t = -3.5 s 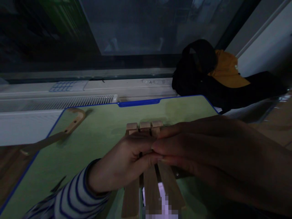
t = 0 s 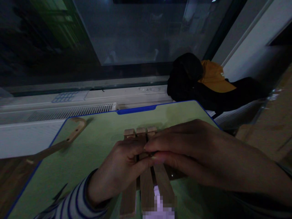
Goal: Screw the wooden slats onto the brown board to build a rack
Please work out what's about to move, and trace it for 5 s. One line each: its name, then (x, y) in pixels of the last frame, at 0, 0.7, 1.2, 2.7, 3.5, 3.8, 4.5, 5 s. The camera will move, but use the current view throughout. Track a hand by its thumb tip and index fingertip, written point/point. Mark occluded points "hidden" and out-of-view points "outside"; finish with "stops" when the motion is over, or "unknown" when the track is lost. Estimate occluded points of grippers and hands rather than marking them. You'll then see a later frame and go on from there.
black stubby screwdriver: hidden hidden (170, 142) (164, 140) (161, 141) (159, 144) (158, 145) (157, 148)
left hand: (156, 157)/(157, 158) (155, 159)/(161, 164) (149, 150)/(159, 144) (141, 142)/(148, 135) (146, 144)/(156, 139) (147, 145)/(157, 141) (156, 157)/(156, 165) (155, 159)/(157, 168)
right hand: (160, 163)/(147, 159) (156, 165)/(150, 159) (177, 150)/(163, 137) (169, 147)/(156, 137) (165, 147)/(154, 138) (166, 151)/(152, 141) (160, 154)/(150, 145) (165, 157)/(150, 146)

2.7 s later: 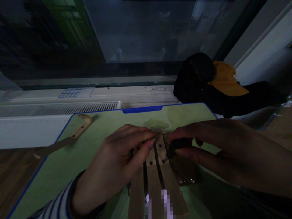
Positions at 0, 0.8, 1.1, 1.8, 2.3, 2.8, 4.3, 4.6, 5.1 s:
black stubby screwdriver: (178, 145) (176, 146) (174, 150) (172, 151) (170, 154) (202, 128) (172, 132) stops
left hand: (150, 145)/(159, 138) (155, 147)/(166, 143) (156, 148)/(166, 144) (165, 161)/(165, 170) (164, 163)/(166, 173) (154, 147)/(159, 138) (151, 138)/(155, 132) stops
right hand: (184, 154)/(169, 142) (181, 154)/(167, 143) (182, 158)/(166, 146) (175, 161)/(163, 150) (178, 163)/(164, 152) (208, 135)/(199, 117) (178, 141)/(169, 127) (178, 140)/(171, 126) (176, 140)/(171, 127)

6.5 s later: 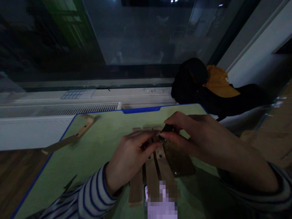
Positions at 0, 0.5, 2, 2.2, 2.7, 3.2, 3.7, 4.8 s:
black stubby screwdriver: (166, 130) (166, 132) (158, 137) (158, 137) (160, 135) (161, 133) hidden (162, 132)
left hand: (158, 144)/(161, 135) (163, 141)/(164, 141) (162, 141)/(159, 142) (162, 139)/(162, 140) (161, 140)/(163, 144) (158, 140)/(157, 146) (161, 139)/(164, 144) (158, 139)/(161, 142)
right hand: (166, 136)/(168, 129) (170, 140)/(160, 123) (163, 141)/(157, 137) (164, 139)/(156, 138) (163, 140)/(158, 137) (159, 141)/(149, 128) (162, 138)/(157, 131) (159, 137)/(155, 133)

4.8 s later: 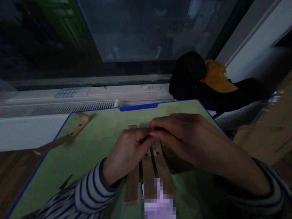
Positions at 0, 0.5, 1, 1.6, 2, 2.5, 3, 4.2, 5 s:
black stubby screwdriver: (158, 129) (175, 117) (154, 127) (145, 128) (145, 129) (156, 124) (147, 141) (143, 145) (135, 147)
left hand: (155, 136)/(158, 139) (131, 148)/(135, 143) (155, 209)/(149, 186) (146, 199)/(149, 189) (148, 195)/(151, 189) (153, 207)/(150, 187) (154, 207)/(150, 189) (154, 204)/(149, 187) (150, 204)/(149, 189)
right hand: (155, 135)/(151, 130) (173, 119)/(166, 110) (154, 128)/(148, 121) (147, 130)/(140, 120) (148, 130)/(142, 122) (156, 127)/(149, 115) (150, 142)/(141, 134) (147, 148)/(142, 145) (139, 152)/(134, 148)

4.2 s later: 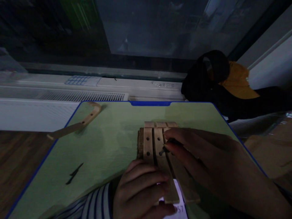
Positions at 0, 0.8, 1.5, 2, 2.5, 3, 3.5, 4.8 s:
black stubby screwdriver: (170, 145) (160, 146) (153, 149) (151, 147) (148, 146) hidden hidden hidden
left hand: (174, 208)/(167, 189) (173, 208)/(169, 191) (171, 207)/(170, 191) (148, 155)/(151, 150) (153, 151)/(151, 150) (152, 153)/(153, 152) (152, 153)/(154, 159) (148, 150)/(149, 160)
right hand: (176, 149)/(168, 145) (165, 152)/(159, 147) (154, 158)/(152, 154) (147, 157)/(137, 143) (147, 157)/(139, 139) (148, 151)/(149, 144) (143, 154)/(147, 147) (140, 141)/(143, 141)

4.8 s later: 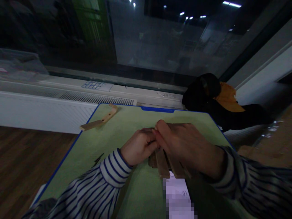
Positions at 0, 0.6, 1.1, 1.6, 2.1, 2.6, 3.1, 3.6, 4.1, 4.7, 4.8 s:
black stubby screwdriver: hidden hidden hidden hidden hidden (176, 125) (168, 125) (171, 132) (166, 138) (162, 141) (163, 141)
left hand: (161, 142)/(161, 150) (162, 143)/(163, 150) (161, 144)/(163, 144) (162, 144)/(165, 151) (161, 142)/(165, 147) (151, 128)/(154, 129) (150, 133)/(152, 134) (153, 136)/(155, 138) (155, 141)/(158, 140) (156, 142)/(159, 142) (156, 142)/(160, 142)
right hand: (157, 133)/(159, 134) (160, 139)/(162, 138) (156, 137)/(159, 136) (159, 139)/(161, 139) (157, 132)/(160, 133) (174, 119)/(177, 118) (167, 119)/(169, 121) (172, 125)/(173, 126) (167, 132)/(168, 132) (163, 135)/(165, 137) (162, 136)/(165, 137)

